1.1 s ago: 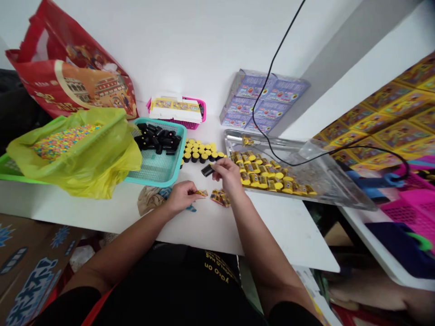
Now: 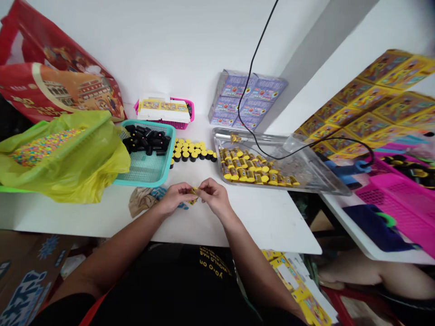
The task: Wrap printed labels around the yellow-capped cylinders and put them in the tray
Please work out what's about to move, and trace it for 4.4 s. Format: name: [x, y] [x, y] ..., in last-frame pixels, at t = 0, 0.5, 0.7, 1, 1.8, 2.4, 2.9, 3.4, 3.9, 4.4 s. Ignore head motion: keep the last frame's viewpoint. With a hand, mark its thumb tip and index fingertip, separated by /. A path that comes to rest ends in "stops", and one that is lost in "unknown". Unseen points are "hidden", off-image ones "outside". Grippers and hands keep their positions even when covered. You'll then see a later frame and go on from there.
yellow-capped black cylinder: [197, 191] [195, 191] [195, 192] [193, 193] [195, 196] [192, 198] [193, 199] [198, 194] stops
left hand: [198, 196]/[194, 194] [198, 197]/[192, 194] [198, 198]/[192, 195] [197, 196]/[192, 195] [195, 190]/[192, 192] [196, 193]/[193, 193] [195, 192]/[193, 194] [196, 185]/[198, 188] [195, 185]/[198, 188] [198, 188]/[199, 192]
right hand: [195, 190]/[202, 191] [194, 190]/[198, 189] [195, 189]/[197, 189] [197, 190]/[198, 188] [195, 197]/[198, 191] [196, 200]/[198, 193] [194, 203]/[194, 192] [196, 200]/[198, 189] [200, 198]/[199, 190] [203, 197]/[199, 193]

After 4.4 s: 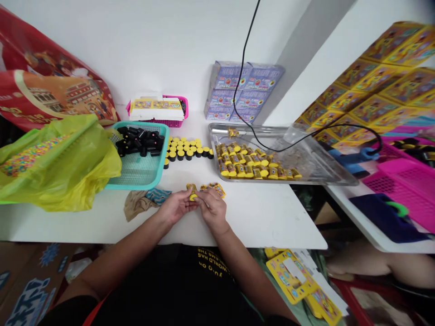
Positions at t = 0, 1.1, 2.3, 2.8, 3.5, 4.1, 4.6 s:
printed yellow label: hidden hidden hidden hidden [205, 189] [181, 187] [161, 204]
left hand: [193, 188]/[194, 192] [194, 187]/[196, 191] [198, 192]/[191, 198] [214, 191]/[208, 190] [210, 191]/[206, 190] [179, 186]/[179, 193] [166, 205]/[155, 210]

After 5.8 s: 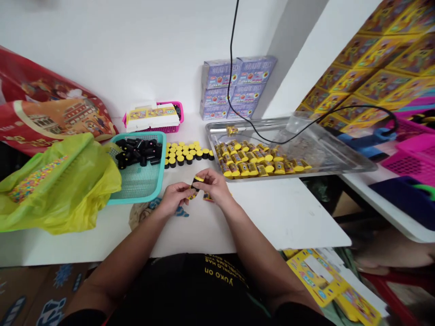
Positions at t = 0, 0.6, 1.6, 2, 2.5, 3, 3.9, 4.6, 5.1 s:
yellow-capped black cylinder: [197, 183] [194, 183] [194, 184] [202, 182] [194, 194] [198, 183] [195, 185] stops
left hand: [195, 190]/[193, 192] [191, 185]/[186, 193] [195, 190]/[191, 194] [189, 186]/[192, 188] [185, 183]/[183, 188] [189, 185]/[189, 189] [190, 184]/[194, 192] [186, 182]/[192, 190] [182, 180]/[187, 186]
right hand: [192, 185]/[197, 178] [190, 183]/[196, 180] [190, 183]/[197, 181] [198, 178]/[202, 176] [187, 197]/[187, 194] [197, 181]/[199, 177] [192, 185]/[199, 181] [195, 181]/[200, 178] [195, 181]/[199, 179]

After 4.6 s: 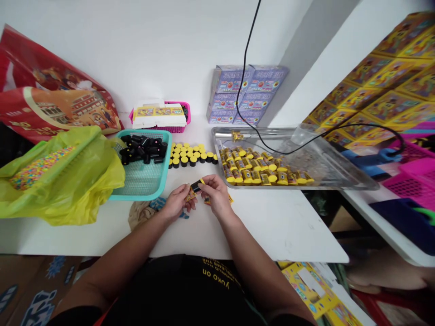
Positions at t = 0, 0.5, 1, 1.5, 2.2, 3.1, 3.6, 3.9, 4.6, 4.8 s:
yellow-capped black cylinder: [197, 186] [196, 186] [197, 187] [195, 189] [193, 195] [193, 189] [189, 188] [192, 183] stops
printed yellow label: [191, 195] [188, 193] [188, 194] [189, 194] [192, 198] [191, 192] [186, 186] [190, 181] stops
left hand: [191, 184]/[195, 192] [187, 181]/[191, 188] [189, 183]/[190, 189] [189, 183]/[190, 190] [194, 189]/[193, 194] [189, 185]/[193, 188] [187, 180]/[189, 184] [191, 178]/[193, 179] [191, 178]/[194, 184] [189, 178]/[191, 182]
right hand: [200, 183]/[205, 181] [199, 183]/[204, 181] [199, 184]/[204, 182] [195, 186]/[202, 185] [194, 184]/[200, 188] [194, 192]/[195, 186] [189, 194]/[189, 185] [196, 186]/[194, 179] [196, 188]/[193, 185] [193, 190]/[190, 182]

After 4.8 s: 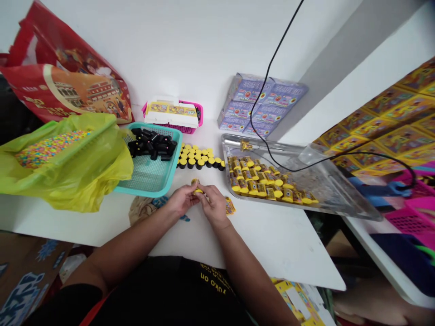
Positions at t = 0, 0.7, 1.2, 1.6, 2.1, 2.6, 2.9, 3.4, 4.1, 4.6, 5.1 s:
yellow-capped black cylinder: [197, 187] [197, 189] [196, 189] [194, 191] [195, 188] [197, 188] [197, 189] [198, 188] [204, 189] [283, 169] hidden
printed yellow label: [196, 185] [196, 185] [196, 187] [193, 188] [194, 185] [197, 186] [197, 186] [198, 186] [203, 188] [283, 169] hidden
left hand: [196, 181]/[197, 185] [196, 181]/[197, 186] [197, 181]/[199, 188] [199, 184]/[197, 190] [196, 179]/[201, 188] [197, 181]/[201, 188] [198, 181]/[199, 186] [198, 182]/[200, 186] [200, 183]/[202, 188] [208, 192]/[203, 197] [210, 201]/[199, 205]
right hand: [198, 192]/[196, 184] [198, 193]/[196, 186] [203, 192]/[200, 193] [201, 192]/[196, 192] [196, 194]/[196, 185] [202, 192]/[198, 189] [199, 193]/[197, 185] [202, 192]/[198, 190] [202, 193]/[205, 187] [282, 169]/[288, 168] [242, 197]/[243, 205]

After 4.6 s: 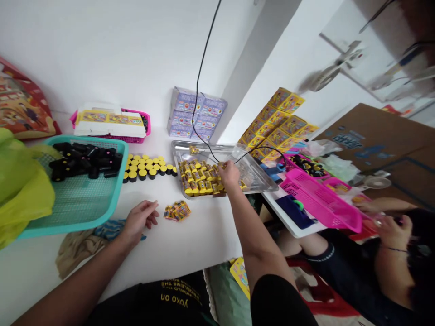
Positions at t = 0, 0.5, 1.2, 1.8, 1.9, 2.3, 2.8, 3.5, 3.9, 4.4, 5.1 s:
printed yellow label: hidden hidden [182, 207] [181, 211] [181, 211] [174, 230] stops
printed yellow label: hidden hidden hidden hidden hidden [174, 210] [163, 195] [161, 197] [163, 199] [168, 204] [166, 203]
yellow-capped black cylinder: hidden hidden hidden hidden hidden hidden hidden [164, 176] [170, 192] [177, 194] [171, 197]
left hand: [160, 202]/[157, 209] [164, 211]/[153, 219] [157, 219]/[151, 220] [182, 211]/[173, 216] [180, 210]/[171, 216] [176, 209]/[167, 214] [165, 197]/[163, 203] [164, 201]/[153, 204] [167, 201]/[162, 204] [169, 206]/[160, 207] [169, 205]/[165, 204]
right hand: [221, 167]/[225, 165] [193, 199]/[196, 206] [184, 209]/[189, 215] [187, 211]/[191, 212] [186, 209]/[190, 211] [184, 209]/[184, 208] [172, 184]/[173, 188] [164, 178]/[166, 172] [172, 191]/[177, 186] [179, 191]/[180, 187] [172, 196]/[175, 192]

